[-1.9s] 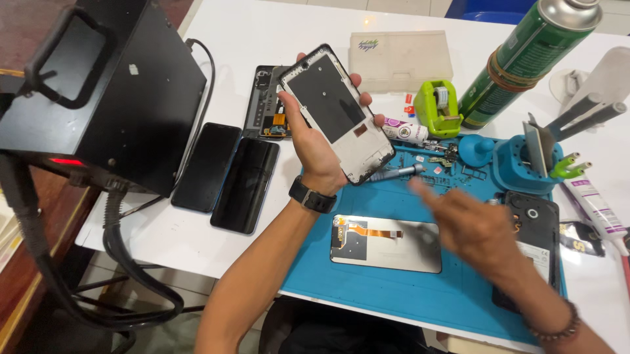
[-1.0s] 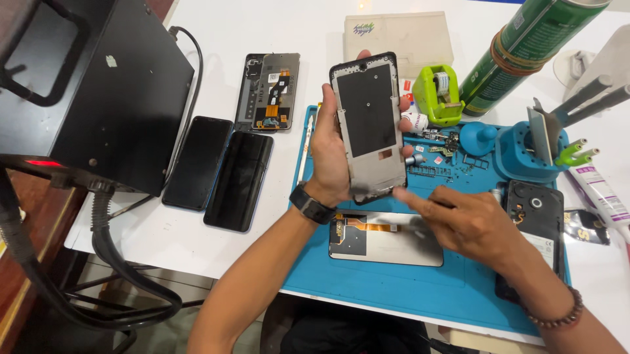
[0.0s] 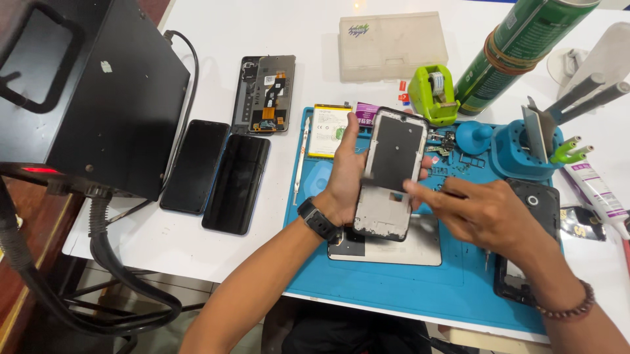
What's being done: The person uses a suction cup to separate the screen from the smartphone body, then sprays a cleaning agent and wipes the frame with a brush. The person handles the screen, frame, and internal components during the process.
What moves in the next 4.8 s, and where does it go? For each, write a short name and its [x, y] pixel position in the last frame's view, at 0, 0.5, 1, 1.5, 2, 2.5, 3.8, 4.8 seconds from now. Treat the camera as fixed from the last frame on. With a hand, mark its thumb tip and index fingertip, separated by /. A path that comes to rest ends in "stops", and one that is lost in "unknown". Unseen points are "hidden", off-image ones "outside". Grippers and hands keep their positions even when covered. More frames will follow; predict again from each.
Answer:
smartphone mid-frame with black and silver interior: [391, 174] [396, 190] [390, 183] [395, 186] [387, 172] [374, 154] [333, 129] [371, 147]
black cleaning brush: [408, 189] [445, 140] [415, 178] [440, 143] [440, 145] [439, 150] [403, 193] [396, 209]
left hand: [348, 115]/[424, 139] [360, 118]/[436, 158] [354, 114]/[427, 156] [362, 116]/[432, 156] [369, 114]/[421, 139] [349, 104]/[404, 112] [288, 87]/[343, 78] [333, 102]/[372, 74]
right hand: [440, 204]/[411, 179] [466, 170]/[444, 145] [450, 192]/[421, 166] [454, 168]/[437, 137] [453, 175]/[439, 145] [460, 178]/[445, 147] [429, 216]/[407, 185] [420, 226]/[397, 202]

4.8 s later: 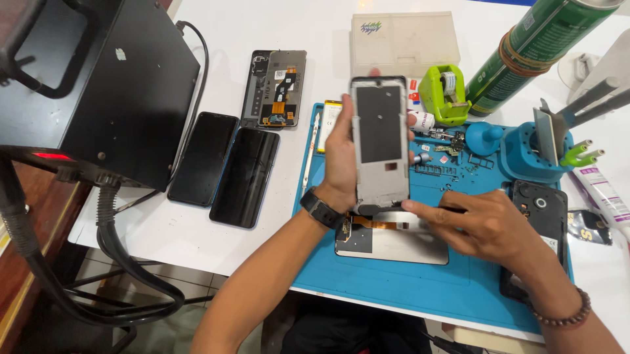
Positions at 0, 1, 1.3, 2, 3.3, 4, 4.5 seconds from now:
smartphone mid-frame with black and silver interior: [381, 144] [388, 151] [397, 162] [389, 157] [413, 183] [410, 182] [404, 174]
black cleaning brush: [404, 206] [407, 173] [417, 180] [406, 197] [453, 150] [445, 160] [427, 182]
left hand: [344, 96]/[385, 70] [322, 105]/[407, 109] [327, 107]/[423, 113] [317, 110]/[416, 118] [358, 128]/[438, 114] [359, 132]/[438, 113] [336, 123]/[431, 123]
right hand: [427, 224]/[405, 199] [428, 201]/[413, 173] [434, 203]/[420, 174] [430, 211]/[411, 189] [458, 180]/[448, 151] [454, 186]/[447, 155] [433, 206]/[423, 175]

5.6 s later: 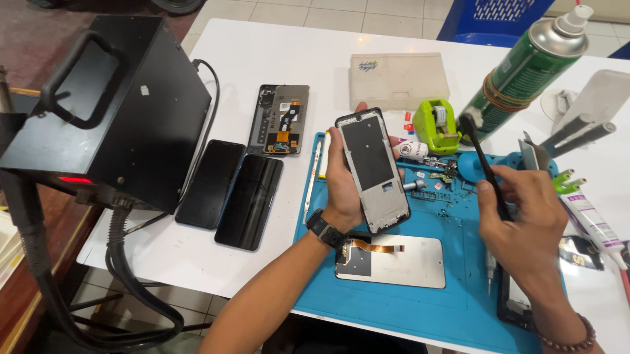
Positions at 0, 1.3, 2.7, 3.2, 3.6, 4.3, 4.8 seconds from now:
smartphone mid-frame with black and silver interior: [373, 170] [381, 173] [373, 160] [378, 165] [372, 165] [358, 157] [357, 157]
black cleaning brush: [486, 167] [499, 191] stops
left hand: [329, 129]/[365, 102] [342, 132]/[380, 107] [349, 150]/[381, 134] [361, 161]/[361, 113] [338, 145]/[383, 133] [309, 144]/[356, 120] [302, 138]/[355, 116]
right hand: [480, 185]/[492, 170] [405, 215]/[402, 185] [384, 206]/[387, 197] [389, 207]/[386, 209] [400, 202]/[391, 208] [382, 228]/[385, 219] [401, 220]/[398, 208]

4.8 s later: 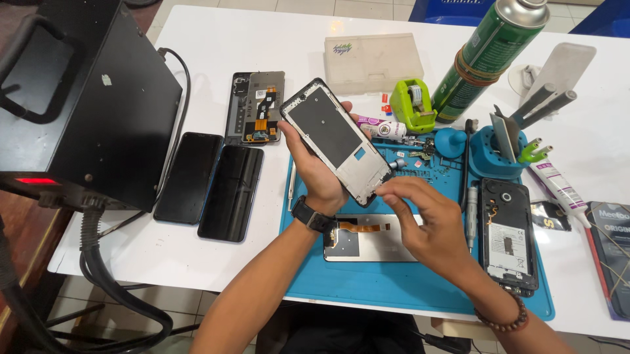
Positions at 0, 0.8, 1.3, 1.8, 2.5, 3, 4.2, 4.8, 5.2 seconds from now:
smartphone mid-frame with black and silver interior: [337, 142] [350, 150] [351, 150] [352, 148] [356, 147] [367, 152] [380, 160] [384, 161] [387, 165]
left hand: [279, 125]/[332, 100] [300, 116]/[362, 113] [299, 115]/[361, 110] [301, 114]/[364, 108] [304, 112]/[368, 100] [318, 119]/[381, 109] [397, 146]/[401, 139] [400, 148]/[397, 137] [406, 154]/[405, 144]
right hand: [384, 202]/[379, 190] [376, 221]/[373, 210] [380, 222]/[373, 206] [365, 222]/[367, 211] [403, 171]/[403, 152] [408, 164]/[396, 164] [411, 171]/[418, 141] [416, 171]/[413, 147] [423, 158]/[415, 155]

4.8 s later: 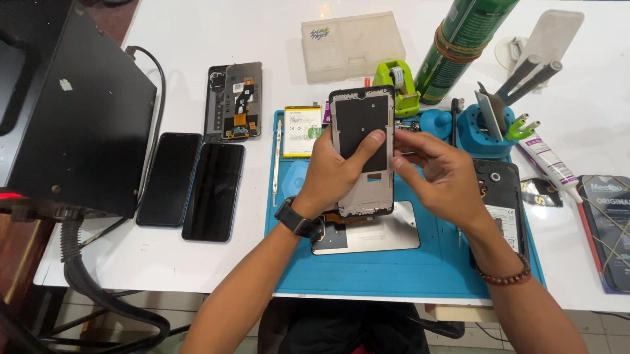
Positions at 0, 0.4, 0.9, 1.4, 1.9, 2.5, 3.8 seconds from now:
smartphone mid-frame with black and silver interior: [364, 151] [369, 155] [375, 158] [379, 164] [385, 156] [376, 149] [359, 148]
left hand: [379, 137]/[377, 125] [385, 143]/[386, 132] [391, 146]/[387, 131] [394, 151]/[388, 130] [405, 145]/[396, 121] [403, 144]/[399, 119] [386, 148]/[387, 125]
right hand: [397, 160]/[393, 134] [406, 146]/[397, 143] [407, 143]/[400, 149] [411, 141]/[402, 150] [419, 141]/[415, 120] [424, 141]/[427, 103] [419, 144]/[423, 126]

